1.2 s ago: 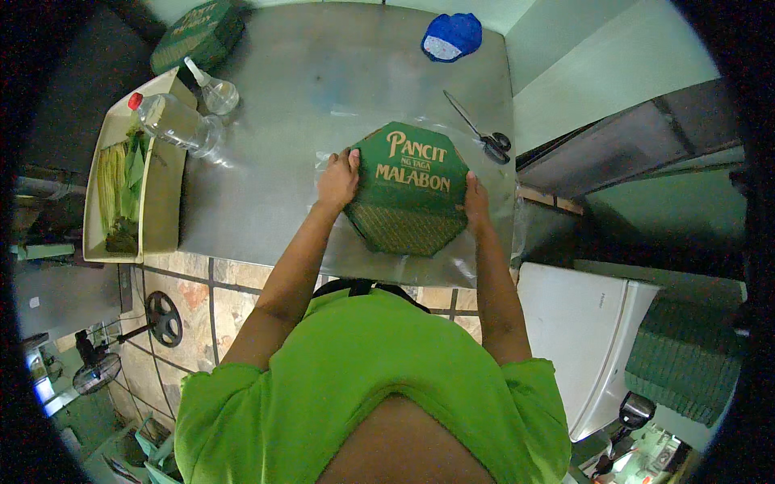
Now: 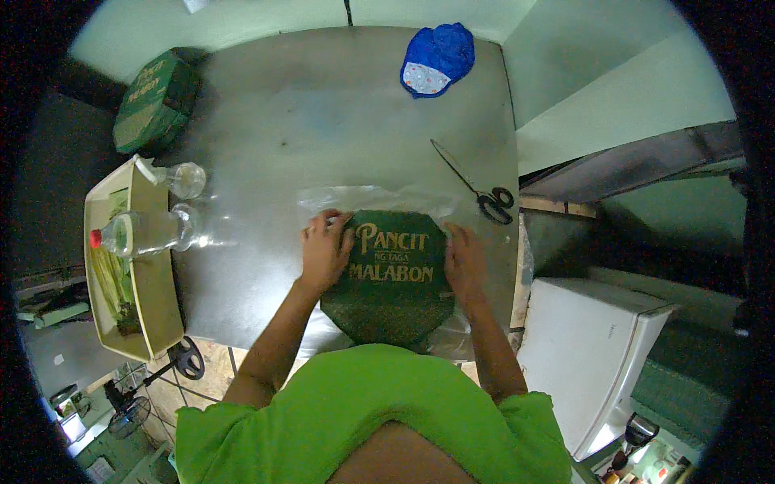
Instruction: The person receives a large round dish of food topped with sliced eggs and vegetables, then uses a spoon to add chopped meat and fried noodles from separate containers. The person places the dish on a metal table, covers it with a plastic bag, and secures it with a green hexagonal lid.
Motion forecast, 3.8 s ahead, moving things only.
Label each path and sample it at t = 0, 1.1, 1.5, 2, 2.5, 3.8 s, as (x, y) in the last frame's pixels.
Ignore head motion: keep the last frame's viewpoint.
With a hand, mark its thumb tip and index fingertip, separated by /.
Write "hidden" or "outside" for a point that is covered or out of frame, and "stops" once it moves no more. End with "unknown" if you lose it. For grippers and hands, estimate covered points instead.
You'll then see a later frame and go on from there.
green octagonal Pancit Malabon box lid: (389, 276) (391, 270) (389, 271) (388, 273) (390, 274) (396, 301)
black-handled scissors: (478, 191) (478, 191) (478, 191) (478, 191) (478, 191) (536, 278)
clear plastic bag: (385, 260) (397, 284) (396, 290) (391, 296) (391, 296) (393, 305)
left hand: (353, 229)/(347, 210) (354, 231)/(363, 228) (342, 242)/(331, 236) (399, 219)/(382, 213) (388, 229)/(389, 202) (464, 343)/(458, 336)
right hand: (446, 238)/(449, 227) (442, 238)/(426, 235) (447, 252)/(457, 251) (417, 210)/(415, 206) (506, 206)/(512, 192) (550, 273)/(553, 269)

